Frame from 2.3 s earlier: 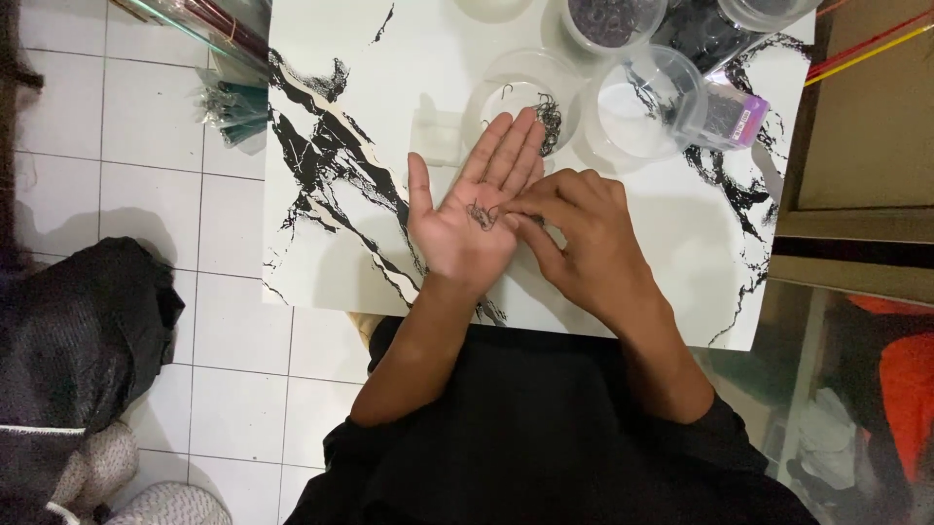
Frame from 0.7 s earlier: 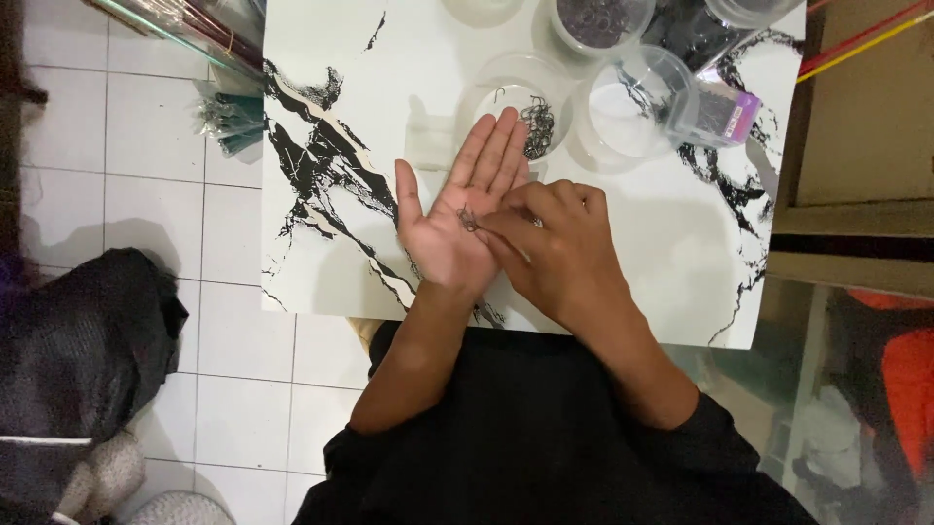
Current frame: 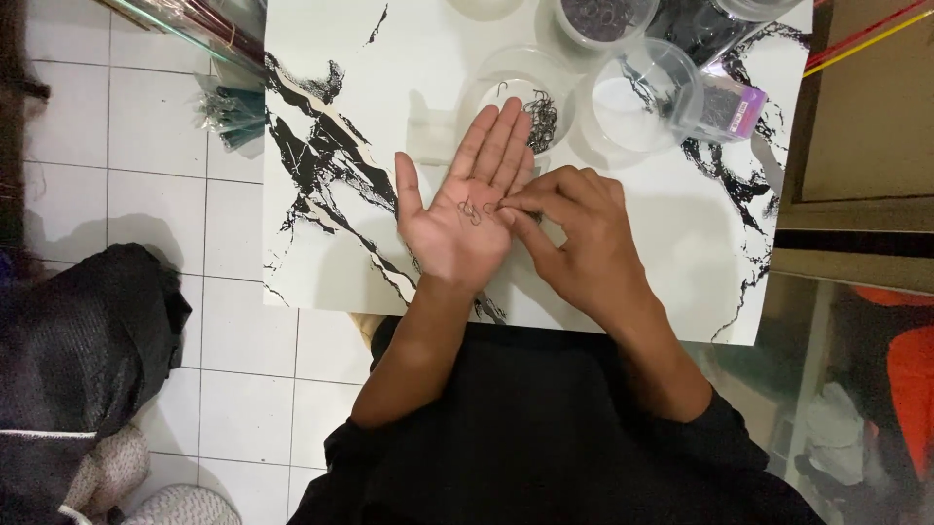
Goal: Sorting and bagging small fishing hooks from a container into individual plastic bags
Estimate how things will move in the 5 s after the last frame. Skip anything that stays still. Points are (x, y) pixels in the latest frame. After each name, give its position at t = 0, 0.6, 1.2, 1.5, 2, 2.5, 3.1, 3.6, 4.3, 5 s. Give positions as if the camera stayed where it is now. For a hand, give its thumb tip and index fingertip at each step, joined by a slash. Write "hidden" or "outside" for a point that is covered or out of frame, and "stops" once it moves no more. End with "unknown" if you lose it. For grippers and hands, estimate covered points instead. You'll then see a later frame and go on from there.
left hand: (401, 152)/(496, 110) (402, 157)/(497, 113) (422, 157)/(511, 115) (439, 153)/(520, 121) (428, 153)/(514, 119) (419, 148)/(518, 116) (421, 152)/(516, 120) (407, 154)/(499, 114) (417, 150)/(512, 119) (411, 150)/(505, 112)
right hand: (504, 215)/(505, 208) (513, 202)/(511, 198) (520, 182)/(528, 187) (532, 178)/(534, 184) (501, 221)/(495, 210) (517, 216)/(498, 189) (508, 216)/(508, 204) (543, 214)/(543, 188) (497, 224)/(496, 218) (521, 209)/(527, 201)

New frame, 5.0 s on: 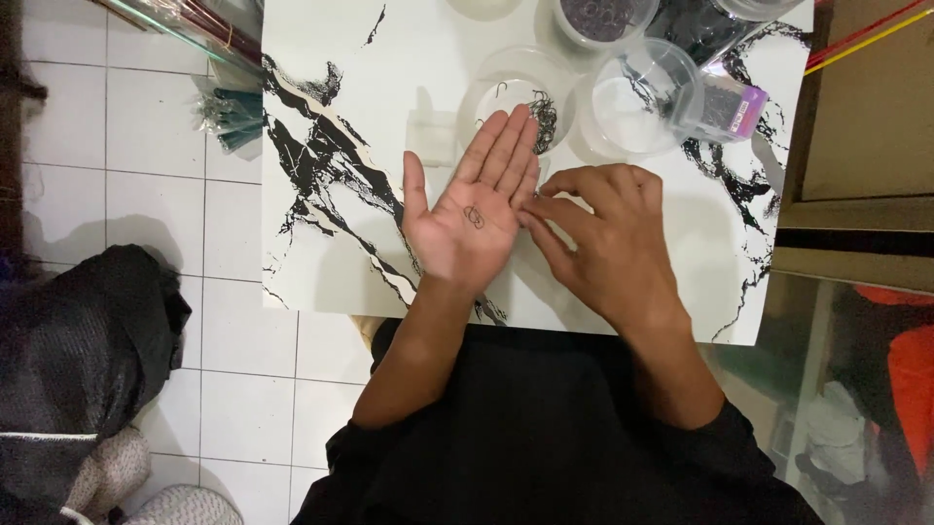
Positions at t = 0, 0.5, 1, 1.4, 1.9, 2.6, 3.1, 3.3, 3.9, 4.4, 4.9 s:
large clump of black fishing hooks: (543, 120) (543, 120) (543, 120) (543, 120) (543, 120) (543, 120) (543, 120) (543, 120) (498, 77) (499, 72) (501, 68)
left hand: (410, 152)/(504, 113) (422, 149)/(520, 120) (421, 153)/(514, 120) (399, 154)/(490, 113) (401, 166)/(490, 111) (481, 126)/(458, 90) (476, 132)/(465, 96) (470, 132)/(456, 96) (475, 136)/(461, 99) (472, 131)/(459, 98) (471, 129)/(458, 97)
right hand: (522, 211)/(527, 203) (512, 217)/(483, 205) (493, 233)/(488, 227) (543, 217)/(534, 203) (485, 228)/(480, 217) (548, 196)/(533, 182) (517, 132)/(494, 87) (514, 135)/(483, 119) (500, 129)/(507, 108) (504, 124)/(499, 114) (499, 122)/(497, 114)

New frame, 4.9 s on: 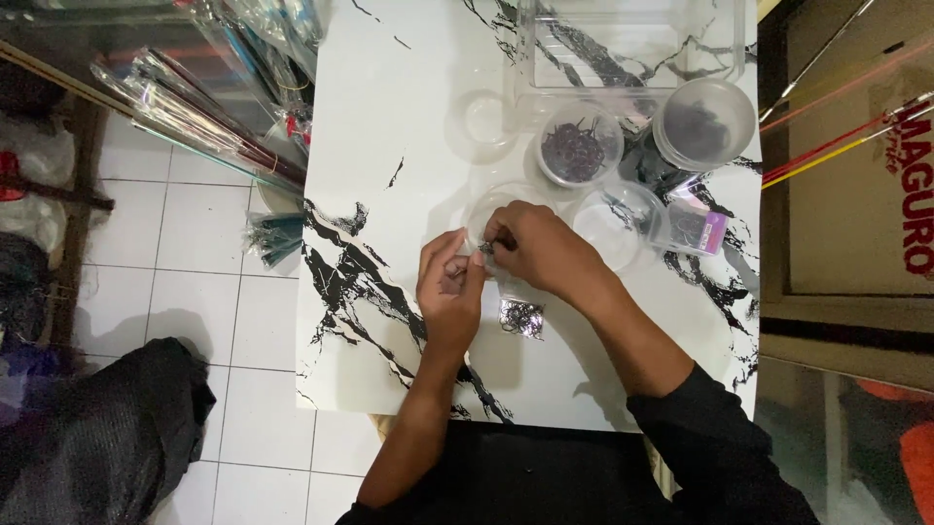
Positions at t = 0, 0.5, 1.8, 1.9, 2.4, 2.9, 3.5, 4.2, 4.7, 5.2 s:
large clump of black fishing hooks: (489, 249) (492, 240) (504, 240) (505, 241) (497, 260) (492, 288) (488, 342) (470, 343) (460, 324) (463, 327)
left hand: (474, 258)/(463, 234) (474, 255)/(461, 235) (460, 189)/(514, 164) (466, 188)/(515, 163) (477, 199)/(512, 168) (480, 223)/(519, 193) (487, 257)/(525, 227) (472, 260)/(513, 229) (461, 260)/(494, 229) (466, 261)/(507, 227)
right hand: (498, 252)/(496, 244) (497, 245)/(494, 232) (506, 238)/(497, 222) (503, 239)/(494, 223) (504, 268)/(483, 251) (522, 289)/(506, 269) (520, 318)/(504, 305) (507, 325)/(499, 311) (511, 309)/(510, 299) (517, 298)/(511, 289)

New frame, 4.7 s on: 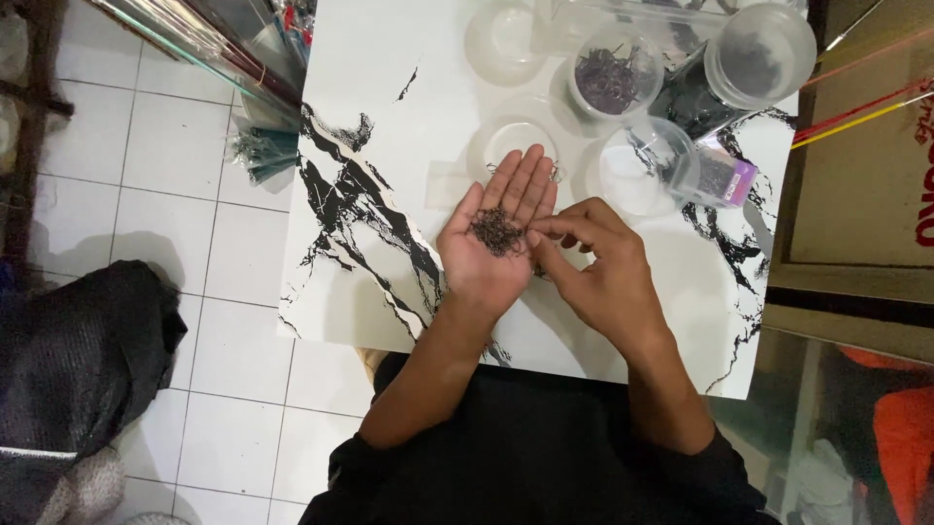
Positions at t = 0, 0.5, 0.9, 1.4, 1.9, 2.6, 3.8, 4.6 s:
large clump of black fishing hooks: (496, 230) (503, 234) (495, 228) (492, 228) (483, 224) (460, 235) (484, 244) (484, 241)
left hand: (477, 185)/(517, 154) (485, 185)/(533, 151) (475, 182)/(522, 147) (459, 186)/(512, 148) (450, 185)/(501, 147) (426, 200)/(469, 158) (438, 202)/(503, 165) (441, 199)/(501, 165)
right hand: (531, 238)/(532, 227) (537, 228)/(533, 216) (535, 255)/(529, 222) (523, 249)/(522, 235) (527, 248)/(524, 237) (543, 262)/(542, 244) (512, 258)/(503, 247) (532, 249)/(530, 242)

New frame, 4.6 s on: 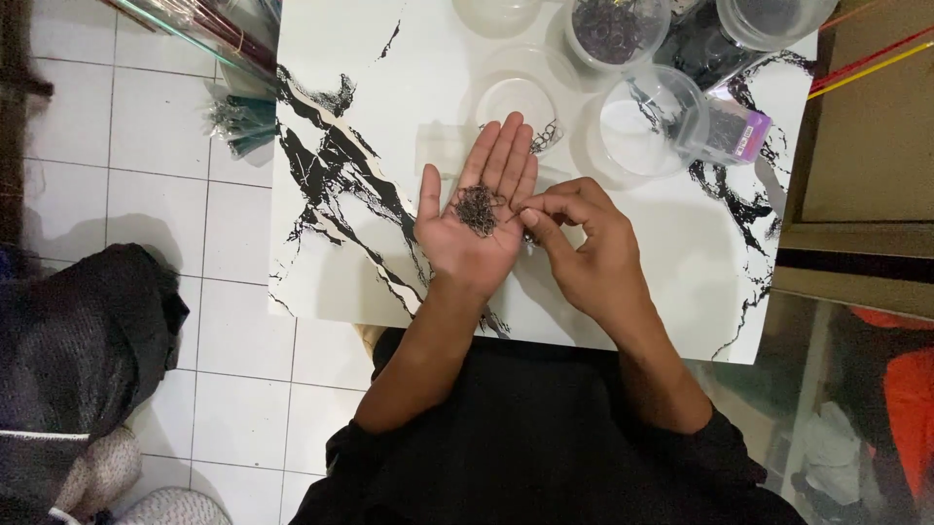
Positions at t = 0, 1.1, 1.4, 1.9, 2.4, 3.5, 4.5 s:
left hand: (429, 165)/(493, 125) (428, 167)/(490, 126) (422, 166)/(486, 124) (427, 167)/(505, 124) (429, 170)/(504, 123) (432, 166)/(504, 127) (439, 165)/(519, 126)
right hand: (528, 214)/(525, 207) (537, 209)/(534, 206) (537, 214)/(534, 206) (527, 212)/(523, 192) (521, 211)/(519, 203) (547, 216)/(537, 203) (517, 218)/(517, 211)

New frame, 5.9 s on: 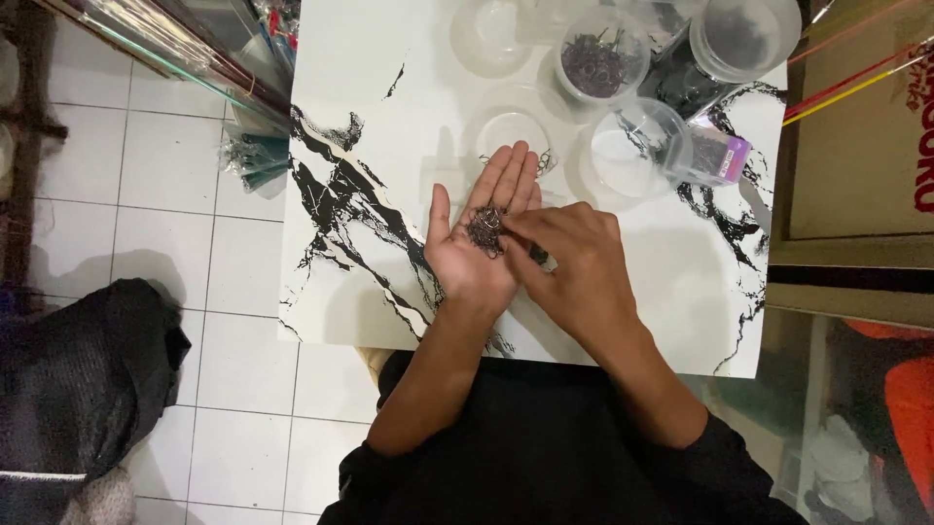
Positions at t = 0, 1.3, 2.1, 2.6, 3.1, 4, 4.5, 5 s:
large clump of black fishing hooks: (486, 229) (480, 232) (479, 232) (466, 229) (479, 231) stops
left hand: (436, 189)/(504, 148) (430, 189)/(503, 152) (433, 187)/(505, 153) (416, 187)/(486, 149) (427, 190)/(501, 151) (439, 188)/(510, 152) stops
right hand: (508, 238)/(503, 221) (505, 235)/(505, 218) (531, 209)/(528, 209) (540, 222)/(537, 218) (503, 248)/(499, 229) (506, 235)/(510, 225) (522, 228)/(522, 218) (522, 221)/(523, 214)

